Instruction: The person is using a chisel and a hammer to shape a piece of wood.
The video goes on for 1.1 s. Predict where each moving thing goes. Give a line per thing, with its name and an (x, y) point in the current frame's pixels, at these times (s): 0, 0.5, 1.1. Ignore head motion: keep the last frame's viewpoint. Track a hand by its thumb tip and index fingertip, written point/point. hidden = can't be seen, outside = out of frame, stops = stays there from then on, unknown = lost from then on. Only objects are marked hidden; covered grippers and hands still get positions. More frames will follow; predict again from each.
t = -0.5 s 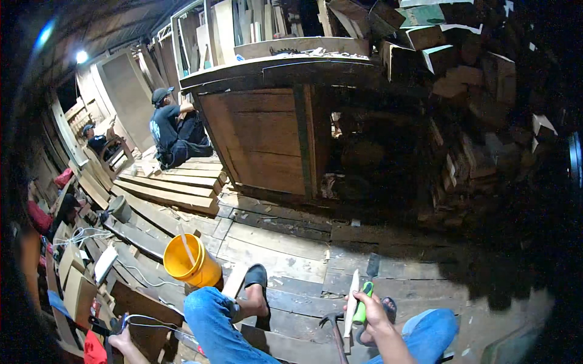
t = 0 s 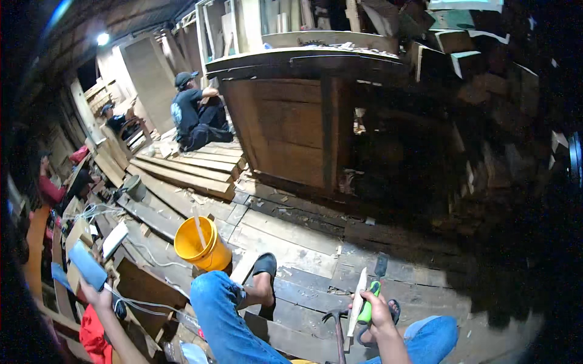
smartphone with charging cable: (88, 266) (82, 231) (81, 237)
left hand: (77, 269)/(87, 261) (72, 235)/(89, 227) (69, 236)/(89, 226)

